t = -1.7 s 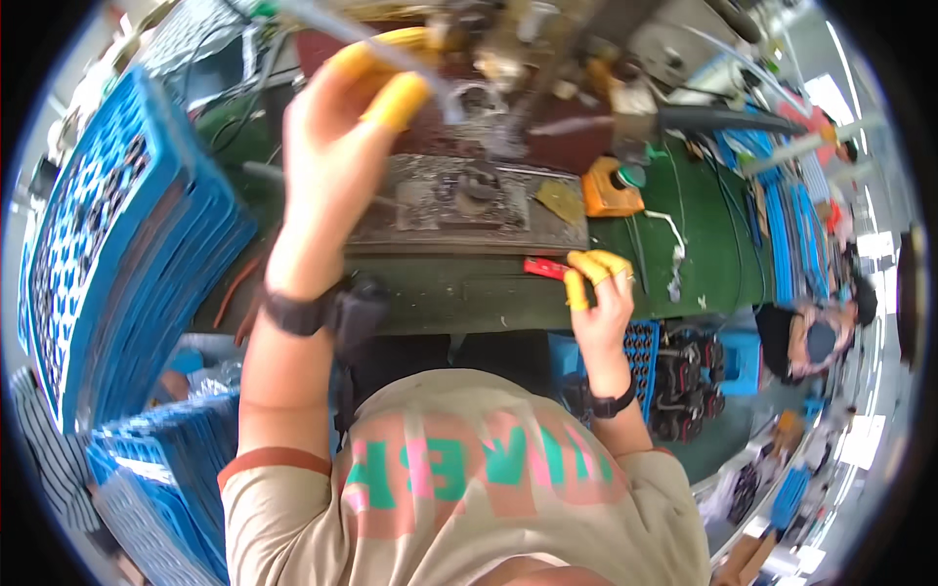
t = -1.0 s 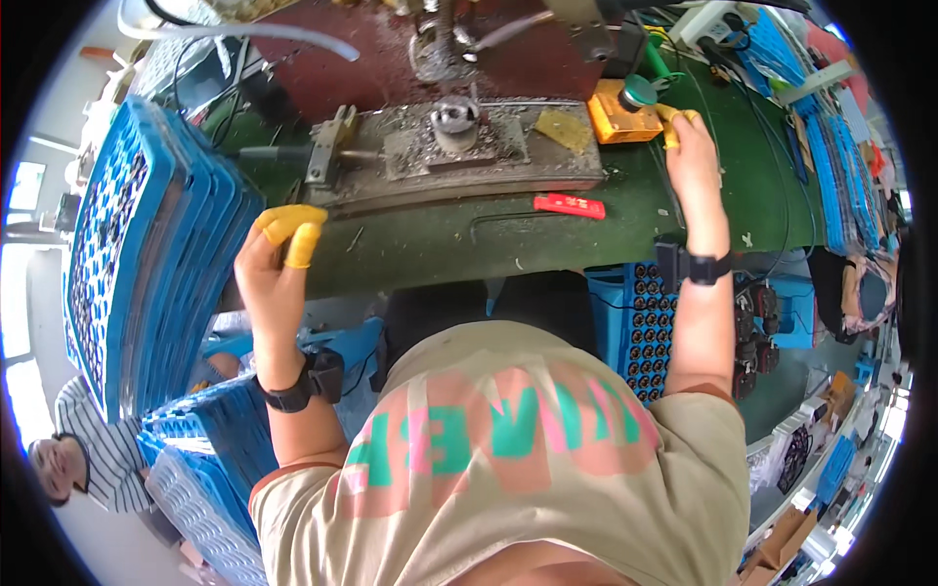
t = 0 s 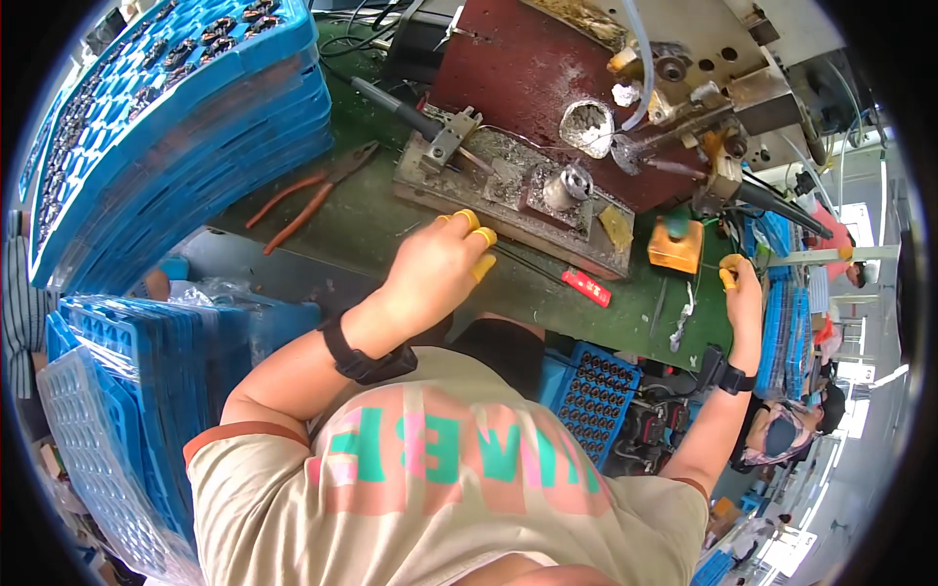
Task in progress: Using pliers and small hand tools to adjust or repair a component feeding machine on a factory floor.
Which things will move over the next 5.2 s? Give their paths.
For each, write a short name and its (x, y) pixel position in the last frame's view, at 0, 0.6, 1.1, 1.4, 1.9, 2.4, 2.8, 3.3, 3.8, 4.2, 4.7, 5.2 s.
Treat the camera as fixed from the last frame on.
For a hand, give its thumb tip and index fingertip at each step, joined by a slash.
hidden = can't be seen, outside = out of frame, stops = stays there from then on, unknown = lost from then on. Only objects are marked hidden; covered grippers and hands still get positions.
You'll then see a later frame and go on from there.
black L-shaped hex key: (525, 262) (525, 262) (508, 266) (414, 214) (487, 239) (476, 198) (605, 151) (653, 172) (665, 168) (662, 176) (644, 177) (648, 175)
orange control box with green button: (676, 243) (676, 243) (696, 254) (695, 249) (690, 255) (655, 236) stops
left hand: (485, 261)/(487, 243) (482, 260)/(490, 245) (479, 267)/(485, 244) (398, 186)/(412, 147) (469, 245)/(467, 221) (439, 217)/(439, 183) (554, 65)/(556, 81) (573, 64)/(581, 88) (552, 70)/(574, 81) (547, 72)/(580, 57) (604, 92)/(623, 102) (608, 100)/(617, 92)
right hand: (729, 275)/(728, 263) (739, 276)/(735, 260) (683, 272)/(710, 249) (694, 262)/(716, 229) (697, 265)/(712, 235) (667, 258)/(691, 252) (625, 233)/(600, 211) (627, 203)/(605, 235) (649, 203)/(620, 233) (668, 210)/(636, 247) (633, 207)/(605, 243) (651, 212)/(634, 253)

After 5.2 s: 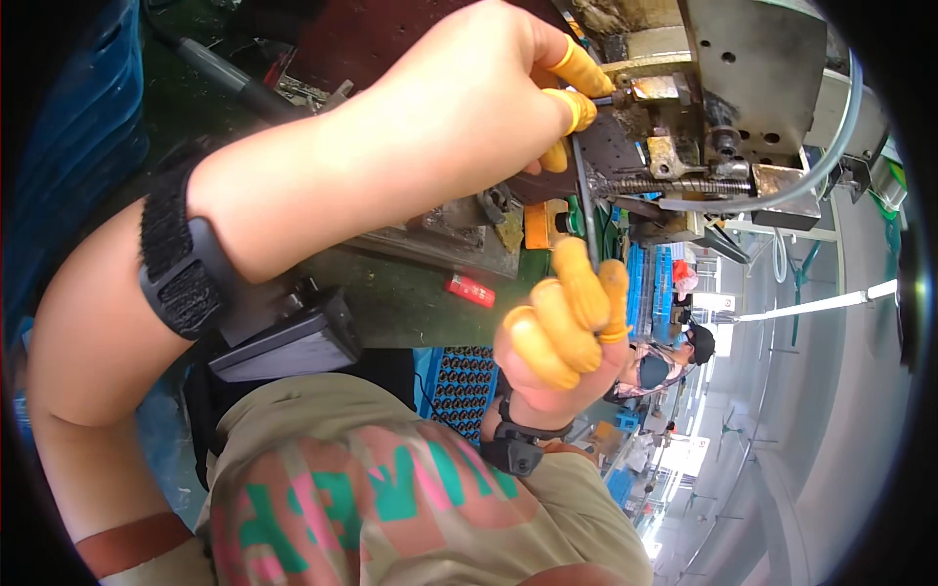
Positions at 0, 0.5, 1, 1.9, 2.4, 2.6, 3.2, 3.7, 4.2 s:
black L-shaped hex key: (583, 190) (555, 193) (588, 202) (568, 195) (543, 186) (545, 187) (532, 190) (565, 200) (535, 176)
left hand: (587, 111)/(588, 98) (576, 106)/(577, 94) (587, 117)/(582, 104) (559, 110)/(555, 95) (548, 104)/(556, 91) (549, 103)/(553, 88) (507, 85)/(528, 75) (544, 100)/(541, 76) (541, 97)/(545, 71)
right hand: (612, 259)/(594, 312) (580, 248)/(539, 297) (627, 258)/(601, 312) (608, 248)/(577, 284) (595, 272)/(515, 292) (603, 272)/(534, 296) (581, 269)/(539, 311) (613, 257)/(573, 293) (566, 269)/(514, 302)

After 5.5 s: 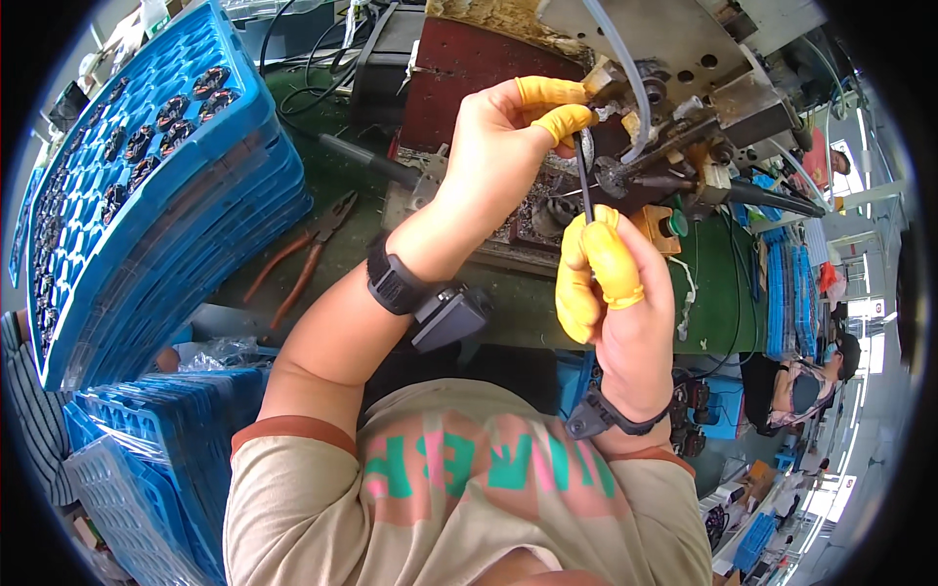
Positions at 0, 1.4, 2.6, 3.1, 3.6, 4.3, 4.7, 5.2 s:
black L-shaped hex key: (583, 182) (616, 186) (626, 180) (625, 181) (614, 180) (631, 177) (629, 177) (614, 192)
left hand: (585, 115)/(586, 100) (617, 120)/(620, 108) (605, 111)/(605, 93) (609, 109)/(612, 109) (607, 105)/(609, 98) (600, 117)/(598, 106) stops
right hand: (604, 232)/(575, 258) (627, 226)/(604, 259) (671, 222)/(639, 257) (658, 219)/(632, 253) (635, 225)/(607, 250) (683, 221)/(652, 243) (681, 224)/(646, 245) (596, 253)/(596, 249)

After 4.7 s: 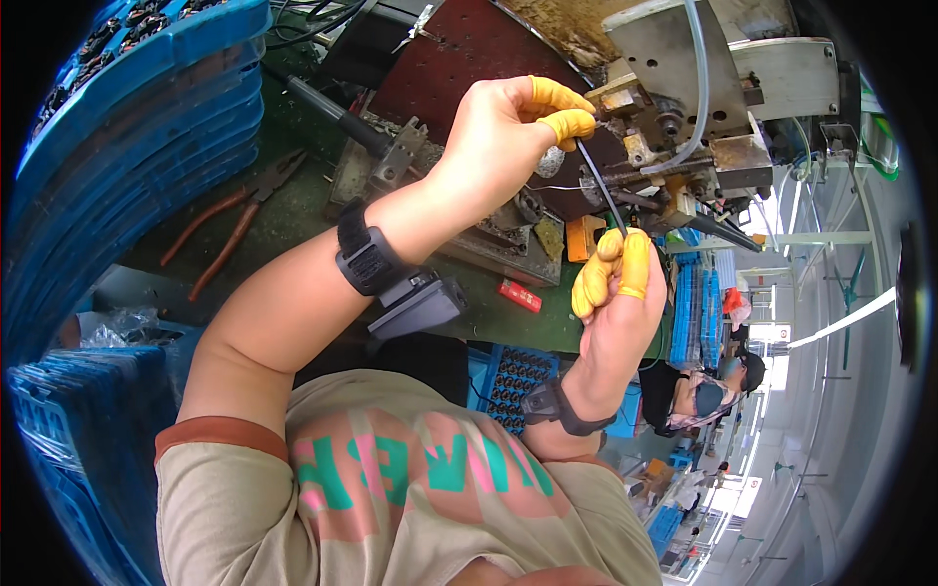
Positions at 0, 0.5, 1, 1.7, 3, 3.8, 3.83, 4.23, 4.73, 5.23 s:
black L-shaped hex key: (601, 186) (590, 197) (604, 193) (603, 193) (548, 189) (577, 184) (572, 184) (567, 190) (559, 184) (555, 185)
left hand: (587, 122)/(586, 112) (588, 128)/(587, 117) (581, 124)/(578, 111) (573, 129)/(579, 115) (573, 117)/(579, 113) (562, 119)/(571, 99) (562, 118)/(570, 98) (554, 124)/(566, 105) stops
right hand: (642, 237)/(604, 251) (574, 251)/(569, 248) (637, 245)/(611, 256) (639, 249)/(611, 249) (488, 220)/(534, 240) (590, 250)/(592, 237) (575, 247)/(580, 237) (547, 248)/(565, 239) (528, 245)/(561, 238) (524, 255)/(553, 239)

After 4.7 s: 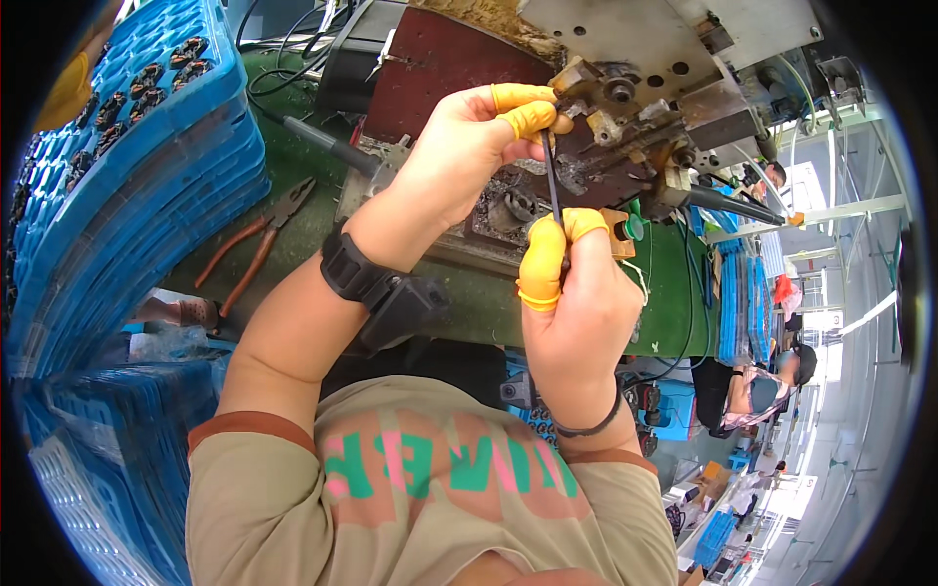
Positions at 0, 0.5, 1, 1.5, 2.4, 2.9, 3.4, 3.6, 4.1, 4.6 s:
black L-shaped hex key: (551, 176) (550, 178) (554, 177) (574, 176) (576, 179) (518, 157) (432, 153) (549, 106) (602, 213) (623, 268)
left hand: (539, 120)/(553, 96) (537, 116)/(545, 96) (536, 112)/(542, 91) (545, 115)/(545, 92) (545, 120)/(547, 95) (547, 108)/(554, 100) (525, 118)/(550, 102) (515, 145)/(532, 116) (501, 143)/(521, 118) (453, 240)/(464, 224)
right hand: (522, 240)/(555, 230) (527, 252)/(554, 232) (542, 248)/(560, 229) (580, 240)/(584, 232) (586, 240)/(589, 239) (463, 172)/(516, 164) (445, 184)/(441, 143) (454, 165)/(449, 140) (447, 186)/(436, 153) (646, 278)/(644, 266)

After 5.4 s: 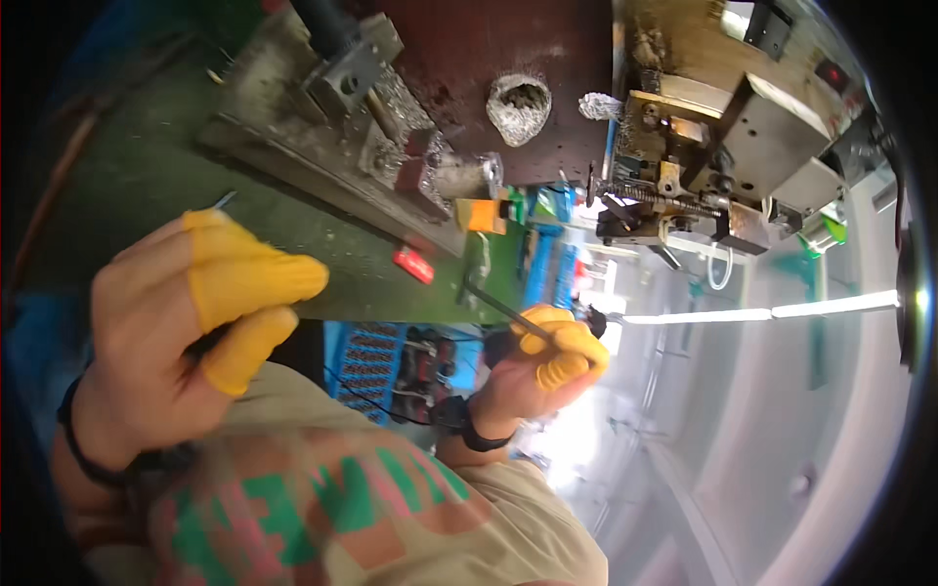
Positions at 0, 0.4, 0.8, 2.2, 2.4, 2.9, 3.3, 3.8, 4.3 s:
black L-shaped hex key: (513, 316) (625, 267) (647, 205) hidden hidden hidden hidden hidden hidden
left hand: (287, 321)/(303, 278) (299, 347)/(321, 287) (289, 354)/(304, 297) (627, 157)/(623, 144) (600, 125)/(594, 124) (643, 78)/(639, 93) (623, 86)/(632, 99) (646, 80)/(642, 97) (638, 75)/(640, 89)
right hand: (580, 361)/(559, 336) (652, 423)/(621, 378) (683, 329)/(667, 306) (631, 323)/(640, 255) (640, 316)/(641, 253) (622, 309)/(618, 253) (615, 288)/(614, 247) (614, 272)/(629, 238) (611, 254)/(635, 231)

